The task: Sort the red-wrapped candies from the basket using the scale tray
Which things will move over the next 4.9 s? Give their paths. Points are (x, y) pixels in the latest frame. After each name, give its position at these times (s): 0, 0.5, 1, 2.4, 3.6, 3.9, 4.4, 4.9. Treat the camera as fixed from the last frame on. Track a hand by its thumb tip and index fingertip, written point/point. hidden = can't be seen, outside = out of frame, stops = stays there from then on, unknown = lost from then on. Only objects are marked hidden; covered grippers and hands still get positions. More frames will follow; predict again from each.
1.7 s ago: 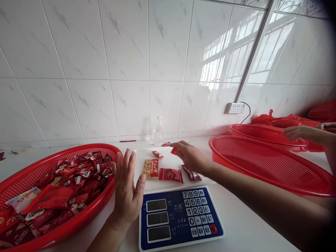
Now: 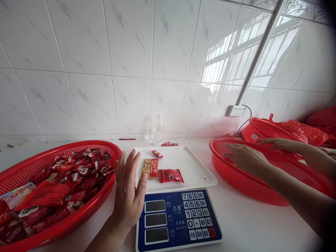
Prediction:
left hand: (142, 173)/(140, 153) (141, 172)/(140, 153) (143, 172)/(142, 154) (138, 172)/(139, 156) (152, 179)/(155, 165) (102, 181)/(99, 175) (99, 194)/(99, 185) (93, 174)/(98, 166)
right hand: (222, 152)/(219, 150) (177, 173)/(166, 169) unknown

